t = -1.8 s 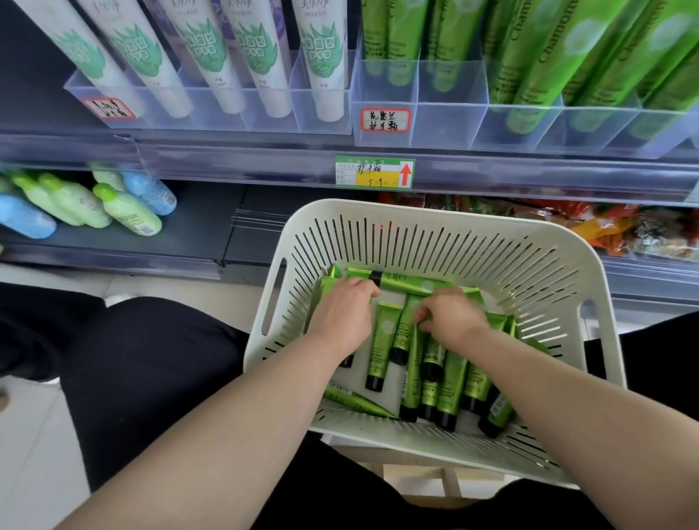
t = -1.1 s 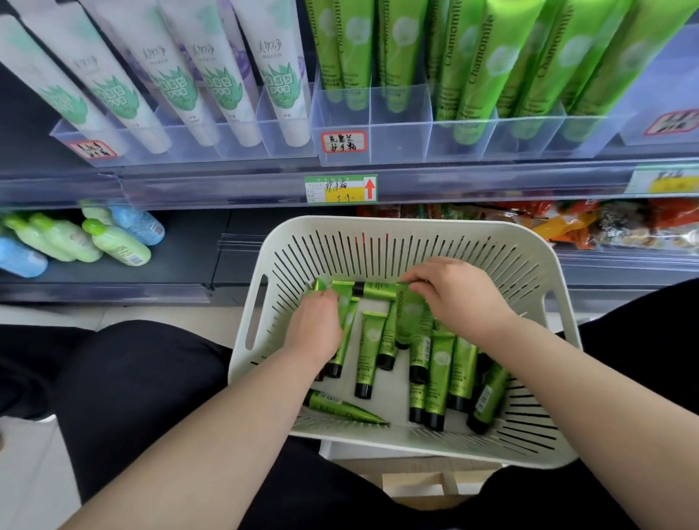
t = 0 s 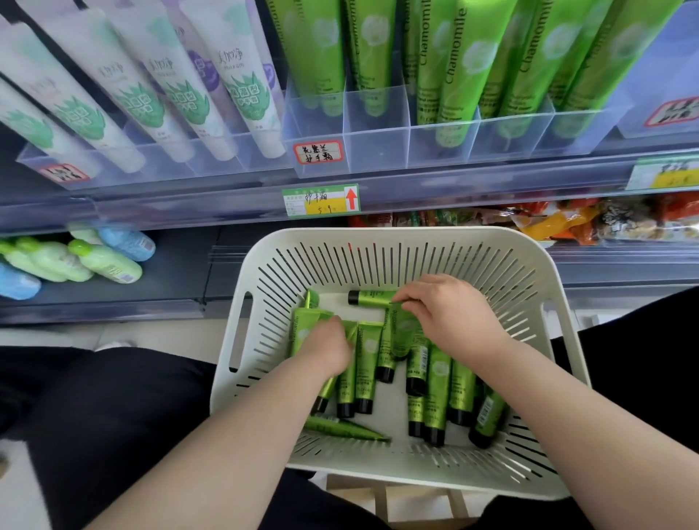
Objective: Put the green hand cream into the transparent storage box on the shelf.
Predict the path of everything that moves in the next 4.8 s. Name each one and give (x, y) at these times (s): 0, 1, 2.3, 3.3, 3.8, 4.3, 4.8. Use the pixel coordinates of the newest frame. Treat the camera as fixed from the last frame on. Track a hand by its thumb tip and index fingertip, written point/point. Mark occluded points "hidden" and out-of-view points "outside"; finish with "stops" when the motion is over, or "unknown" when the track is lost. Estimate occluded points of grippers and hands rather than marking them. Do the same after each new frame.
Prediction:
green hand cream tube: (404, 331) (428, 286) (433, 78) (377, 84) (378, 78) stops
green hand cream tube: (329, 380) (356, 276) (361, 64) (352, 67) stops
green hand cream tube: (387, 348) (387, 348) (387, 348) (387, 348) (387, 348) (387, 348) (391, 382)
left hand: (348, 341)/(340, 327) (362, 243)/(369, 222) outside (293, 93)/(302, 41) (331, 246)/(344, 223) (333, 322)/(345, 297) (334, 321)/(345, 297)
right hand: (405, 299)/(393, 297) (439, 242)/(419, 234) outside outside (413, 247)/(397, 243) (414, 339)/(387, 317) (397, 365)/(387, 361)

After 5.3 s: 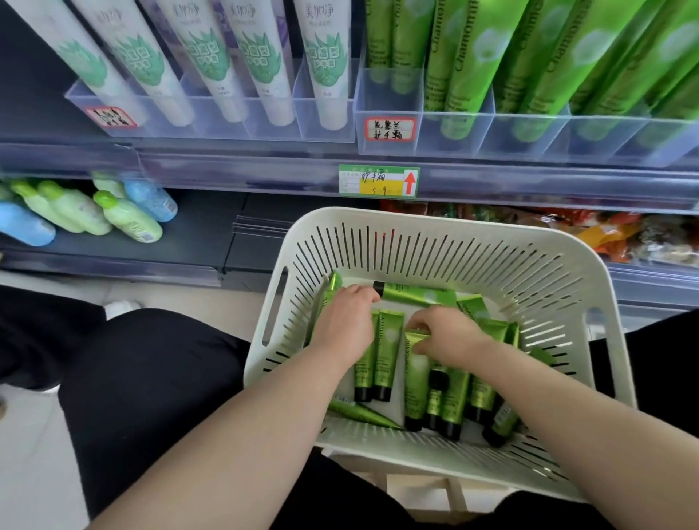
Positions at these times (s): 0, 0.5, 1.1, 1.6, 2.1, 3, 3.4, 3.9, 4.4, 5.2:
green hand cream tube: (416, 378) (459, 326) (454, 324) (459, 306) (499, 173) (486, 113) (421, 5) (404, 68) outside outside
green hand cream tube: (387, 355) (387, 355) (389, 367) (394, 324) (387, 109) (379, 65) (382, 44) stops
left hand: (364, 308)/(378, 287) (368, 326)/(397, 300) (393, 330)/(396, 308) (399, 278)/(403, 275) outside outside outside (310, 31)/(356, 18) (390, 102)/(445, 55) (488, 178)/(469, 91)
right hand: (410, 348)/(406, 324) (459, 296)/(446, 285) (453, 294)/(441, 281) (464, 275)/(454, 257) (549, 95)/(526, 67) (544, 2)/outside outside outside (584, 84)/(556, 38) (561, 168)/(612, 99)

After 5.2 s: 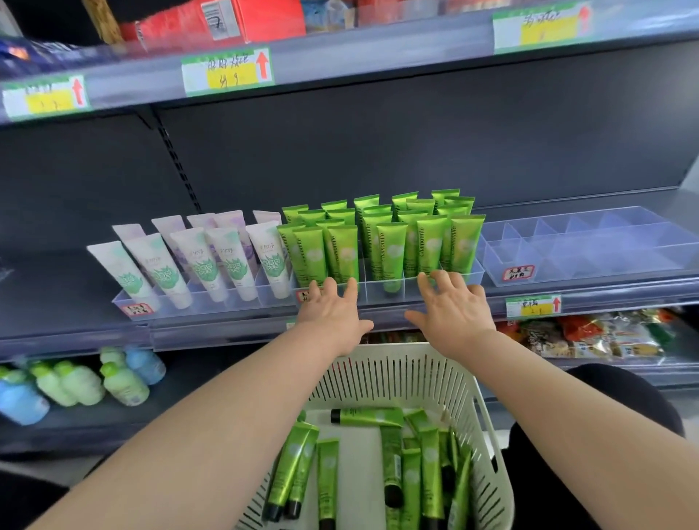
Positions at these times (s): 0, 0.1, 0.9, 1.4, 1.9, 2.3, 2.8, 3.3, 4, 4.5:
transparent compartment storage box: (389, 284) (388, 282) (386, 250) (384, 234) (384, 227) (378, 231) stops
transparent compartment storage box: (584, 246) (584, 246) (584, 246) (584, 246) (584, 246) (584, 246) (547, 253) (467, 258) (388, 271) (391, 270)
left hand: (370, 316)/(351, 272) (370, 314)/(351, 270) (378, 282)/(353, 245) (376, 264)/(355, 230) (373, 259)/(355, 224) (386, 260)/(374, 228) (371, 260)/(367, 226) (424, 285)/(415, 257) (345, 286)/(343, 254) (343, 385)/(344, 374)
right hand: (405, 306)/(422, 268) (404, 305)/(421, 267) (399, 262)/(415, 239) (396, 245)/(413, 225) (395, 241)/(412, 220) (433, 259)/(449, 233) (423, 257)/(434, 228) (460, 273)/(465, 262) (381, 282)/(383, 265) (393, 388)/(384, 380)

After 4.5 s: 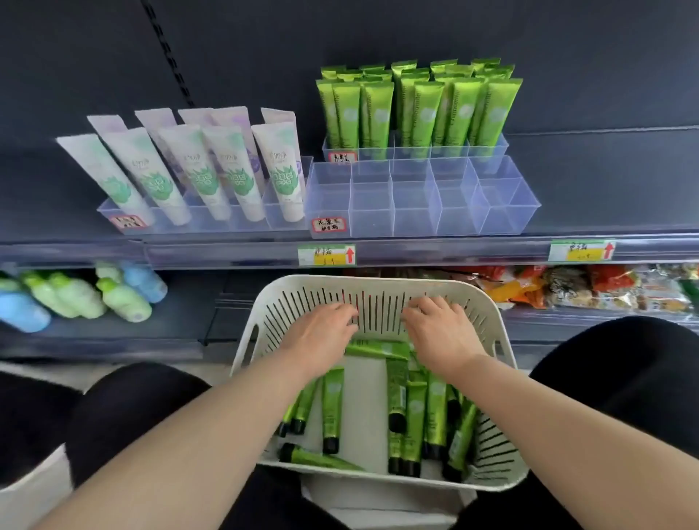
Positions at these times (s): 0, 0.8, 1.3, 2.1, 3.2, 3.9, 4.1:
green hand cream tube: (332, 409) (332, 409) (333, 413) (352, 365) (494, 106) (492, 140) (490, 137)
green hand cream tube: (398, 393) (379, 377) (393, 379) (402, 357) (534, 135) (530, 117) (524, 117)
left hand: (358, 319)/(358, 308) (332, 371)/(337, 360) (320, 393)/(332, 387) (361, 351)/(357, 342) (483, 67)/(485, 53) (474, 102)/(492, 85) (478, 102)/(486, 84)
right hand: (411, 326)/(401, 317) (382, 396)/(387, 368) (377, 351)/(388, 343) (397, 334)/(394, 323) (564, 88)/(555, 70) (557, 75)/(549, 58) (548, 74)/(541, 58)

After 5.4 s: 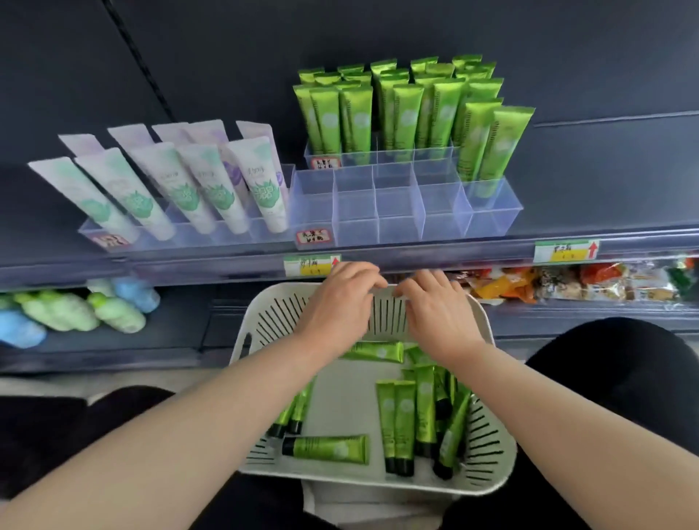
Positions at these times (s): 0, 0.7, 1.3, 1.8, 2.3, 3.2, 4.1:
green hand cream tube: (405, 426) (405, 426) (405, 426) (396, 426) (368, 383) (429, 124) (425, 156)
green hand cream tube: (425, 408) (425, 408) (424, 399) (419, 363) (414, 357) (509, 138) (457, 118)
left hand: (366, 292)/(384, 281) (339, 380)/(353, 367) (376, 383)/(390, 365) (390, 393)/(386, 375) (365, 353)/(369, 344) (404, 71)/(413, 62) (396, 129)/(405, 107)
right hand: (412, 306)/(398, 292) (436, 382)/(427, 378) (429, 370)/(412, 365) (419, 347)/(412, 346) (421, 327)/(406, 327) (514, 91)/(490, 88) (474, 66)/(455, 65)

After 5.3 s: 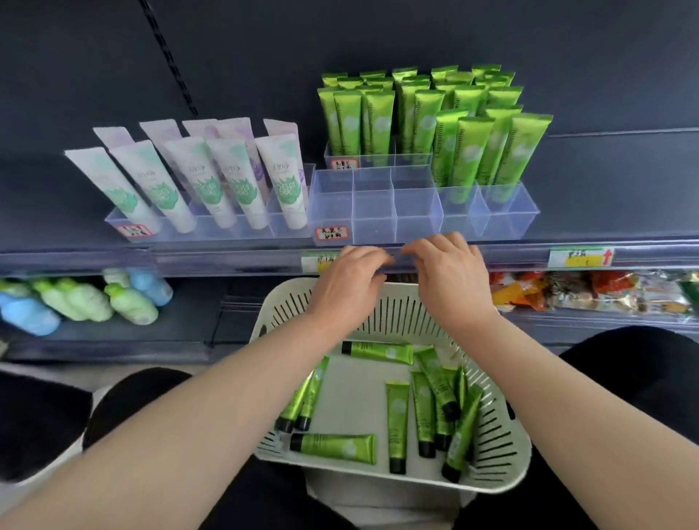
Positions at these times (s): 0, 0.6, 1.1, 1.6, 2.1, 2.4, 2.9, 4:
green hand cream tube: (398, 425) (398, 425) (387, 410) (408, 380) (408, 375) (410, 362) (481, 212) (492, 129)
green hand cream tube: (333, 446) (333, 446) (333, 446) (354, 448) (342, 416) (365, 361) (394, 180) (410, 141)
left hand: (379, 274)/(390, 259) (334, 378)/(348, 364) (336, 392)/(351, 381) (364, 434)/(368, 427) (354, 399)/(361, 387) (360, 345)/(362, 344) (377, 147)/(396, 114) (386, 123)/(404, 106)
right hand: (425, 265)/(409, 250) (414, 392)/(397, 370) (394, 394)/(391, 377) (415, 373)/(399, 368) (411, 366)/(396, 359) (413, 340)/(400, 336) (463, 188)/(446, 179) (475, 113)/(455, 102)

